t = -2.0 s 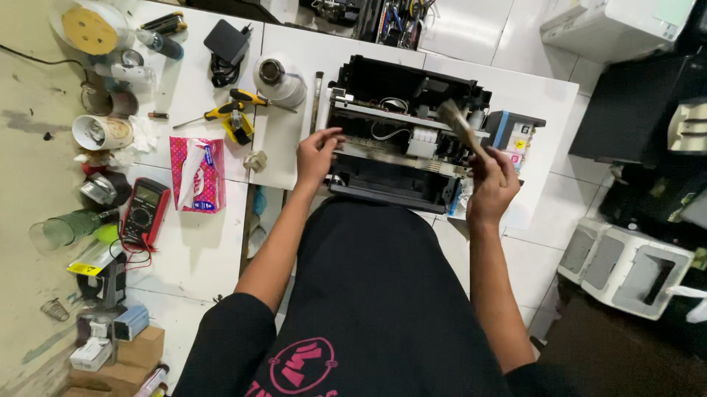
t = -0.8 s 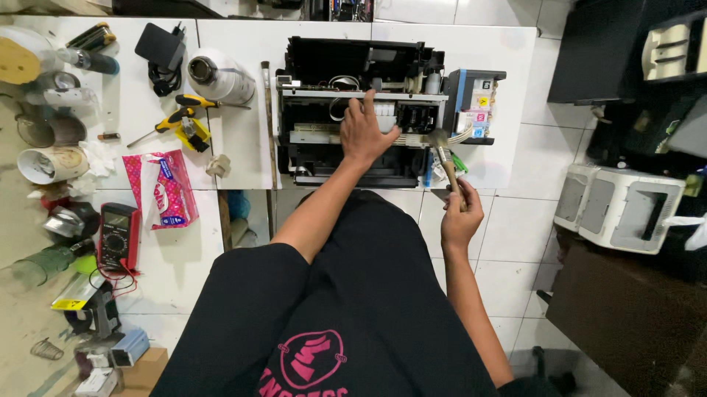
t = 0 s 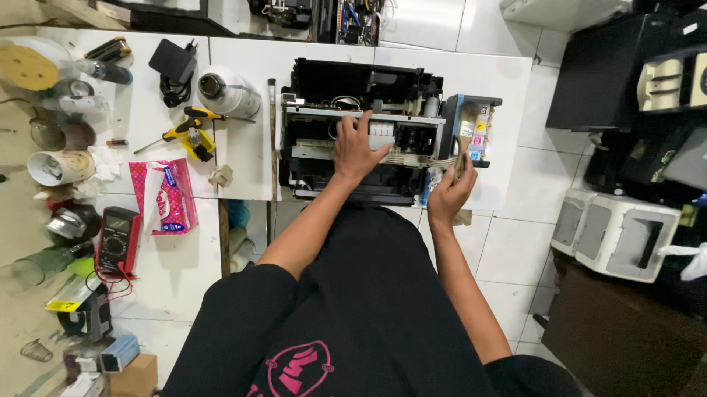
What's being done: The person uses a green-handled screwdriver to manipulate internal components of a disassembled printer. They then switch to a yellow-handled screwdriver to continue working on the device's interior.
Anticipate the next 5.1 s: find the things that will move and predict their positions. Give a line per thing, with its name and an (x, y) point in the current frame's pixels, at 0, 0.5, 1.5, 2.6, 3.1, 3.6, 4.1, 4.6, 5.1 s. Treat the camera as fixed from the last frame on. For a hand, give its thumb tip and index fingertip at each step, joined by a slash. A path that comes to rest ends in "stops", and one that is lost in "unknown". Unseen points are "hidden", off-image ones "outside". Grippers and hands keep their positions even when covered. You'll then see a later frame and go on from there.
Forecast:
wooden-handled paintbrush: (461, 158) (519, 140) (484, 158) stops
green-handled screwdriver: (453, 181) (453, 181) (443, 179) (367, 175) (369, 184) (366, 181) (369, 183) (381, 181) (407, 174)
left hand: (386, 145)/(369, 113) (366, 142)/(363, 122) (357, 149)/(356, 134) (286, 155)/(287, 153) (213, 157)/(190, 149) (206, 167)/(193, 157) (204, 154)/(206, 153) (207, 155)/(202, 153) (344, 169)/(347, 146)
right hand: (454, 168)/(467, 151) (502, 166)/(522, 154) (447, 184)/(453, 179) (375, 170)/(381, 166) (378, 179)/(383, 175) (375, 178)/(381, 174) (379, 180)/(384, 176) (388, 180)/(393, 177) (426, 175)/(424, 173)

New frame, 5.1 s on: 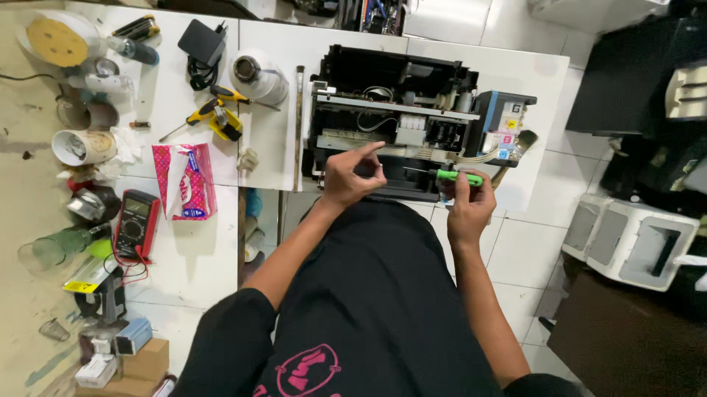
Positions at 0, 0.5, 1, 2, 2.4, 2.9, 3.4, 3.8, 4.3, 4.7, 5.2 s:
green-handled screwdriver: (446, 174) (478, 187) (471, 186) (445, 185) (424, 193) (423, 194) (423, 189) (416, 189) (421, 186) (420, 188) (423, 193)
left hand: (377, 166)/(384, 142) (417, 181)/(430, 158) (416, 177)/(432, 159) (401, 170)/(405, 144) (422, 171)/(420, 148) (408, 174)/(404, 161) (358, 138)/(358, 131) (341, 123)/(341, 130) (340, 125)/(339, 130) (340, 124)/(336, 128) (347, 132)/(340, 129)
right hand: (462, 176)/(460, 173) (494, 186)/(491, 183) (489, 183)/(486, 181) (444, 190)/(439, 179) (426, 196)/(412, 187) (425, 197)/(414, 193) (423, 194)/(416, 189) (417, 193)/(410, 188) (420, 192)/(414, 184) (421, 195)/(417, 186) (423, 199)/(420, 192)

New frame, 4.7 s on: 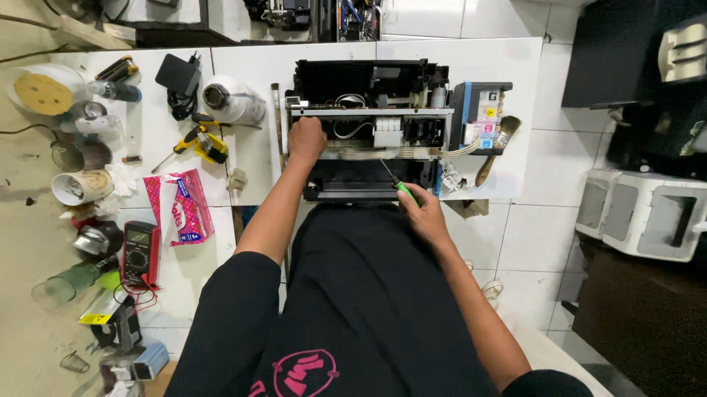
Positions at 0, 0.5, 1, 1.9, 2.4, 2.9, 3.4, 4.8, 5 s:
green-handled screwdriver: (400, 186) (404, 191) (403, 191) (408, 195) (406, 195) (409, 199) (407, 193) (376, 172) (374, 171)
left hand: (318, 133)/(315, 137) (326, 139)/(319, 137) (321, 135)/(317, 140) (325, 134)/(323, 133) (317, 126)/(315, 134) (315, 126)/(314, 138) (334, 136)/(336, 133) (347, 146)/(350, 144) (348, 144)/(349, 143)
right hand: (401, 193)/(397, 184) (403, 197)/(401, 189) (402, 197)/(398, 188) (407, 202)/(404, 195) (405, 200)/(401, 194) (408, 203)/(405, 196) (406, 200)/(405, 188) (376, 176)/(373, 165) (373, 175)/(368, 168)

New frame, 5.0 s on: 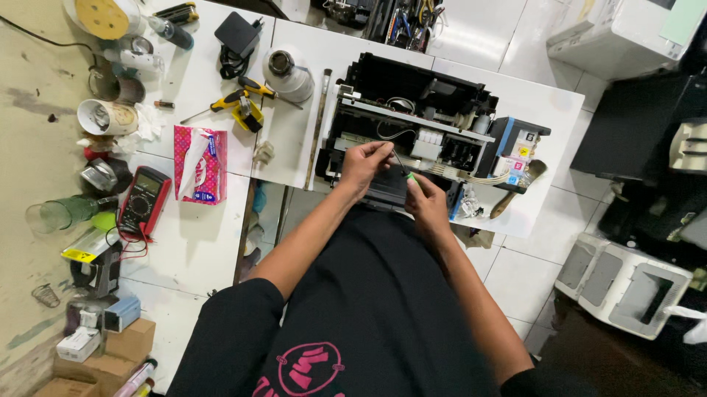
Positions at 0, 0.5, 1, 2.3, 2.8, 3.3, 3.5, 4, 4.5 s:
green-handled screwdriver: (410, 176) (410, 162) (412, 161) (406, 170) (411, 171) (467, 188) (467, 180) (462, 175) (461, 171)
left hand: (392, 144)/(391, 144) (387, 136)/(387, 134) (389, 138)/(388, 136) (385, 145)/(385, 144) (389, 148)/(389, 149) (392, 163)/(393, 153) stops
right hand: (409, 180)/(404, 172) (412, 161)/(408, 155) (412, 164)/(408, 156) (411, 169)/(408, 162) (411, 175)/(408, 168) (468, 190)/(469, 182) (466, 179)/(466, 174) (459, 173)/(461, 169) (459, 170)/(461, 166)

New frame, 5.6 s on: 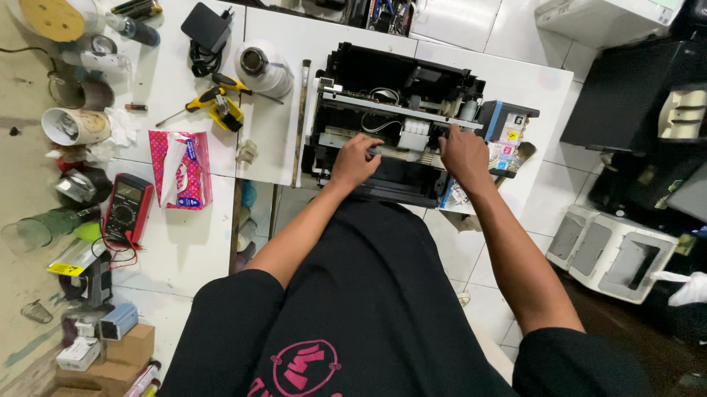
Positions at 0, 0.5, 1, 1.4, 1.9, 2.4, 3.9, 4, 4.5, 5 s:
green-handled screwdriver: hidden hidden (462, 147) (453, 150) (453, 150) (444, 150) (398, 163) (378, 158) (270, 173) (272, 195)
yellow-and-black screwdriver: (240, 87) (240, 87) (240, 87) (240, 87) (240, 87) (240, 87) (240, 87) (240, 87) (240, 87) (224, 83)
left hand: (378, 155)/(382, 141) (378, 157)/(383, 142) (376, 154)/(382, 142) (376, 157)/(381, 145) (376, 156)/(382, 144) (376, 156)/(381, 144) (392, 170)/(400, 155) (375, 160)/(380, 158) (283, 172)/(286, 177) (285, 194)/(284, 189)
right hand: (440, 140)/(453, 136) (438, 141)/(449, 149) (458, 148)/(463, 143) (448, 151)/(451, 146) (447, 152)/(451, 148) (441, 152)/(443, 149) (388, 167)/(395, 159) (367, 162)/(368, 155) (231, 128)/(222, 115) (231, 92)/(232, 78)

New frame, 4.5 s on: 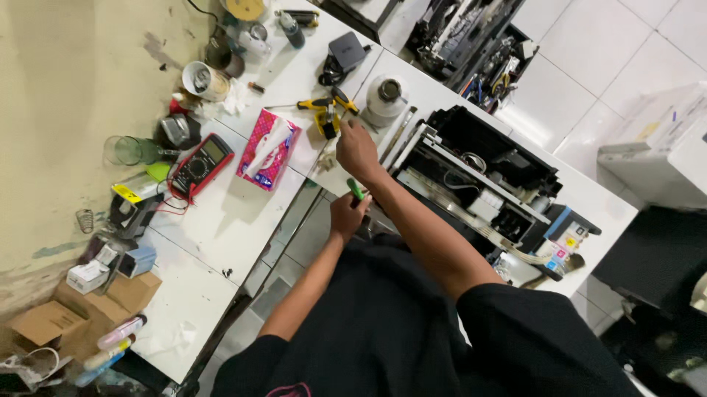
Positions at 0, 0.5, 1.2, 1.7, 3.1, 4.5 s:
green-handled screwdriver: (357, 191) (345, 211) (373, 200) (442, 215) stops
yellow-and-black screwdriver: (350, 106) (340, 104) (406, 199) (541, 248) (521, 236) (526, 232)
left hand: (370, 194)/(368, 200) (358, 215)/(356, 210) (375, 211)/(373, 210) (448, 223)/(452, 218) (444, 226)/(445, 220) (444, 227)/(445, 219)
right hand: (343, 141)/(341, 129) (342, 114)/(349, 104) (395, 207)/(407, 198) (530, 238)/(541, 238) (509, 228)/(518, 225) (513, 226)/(522, 223)

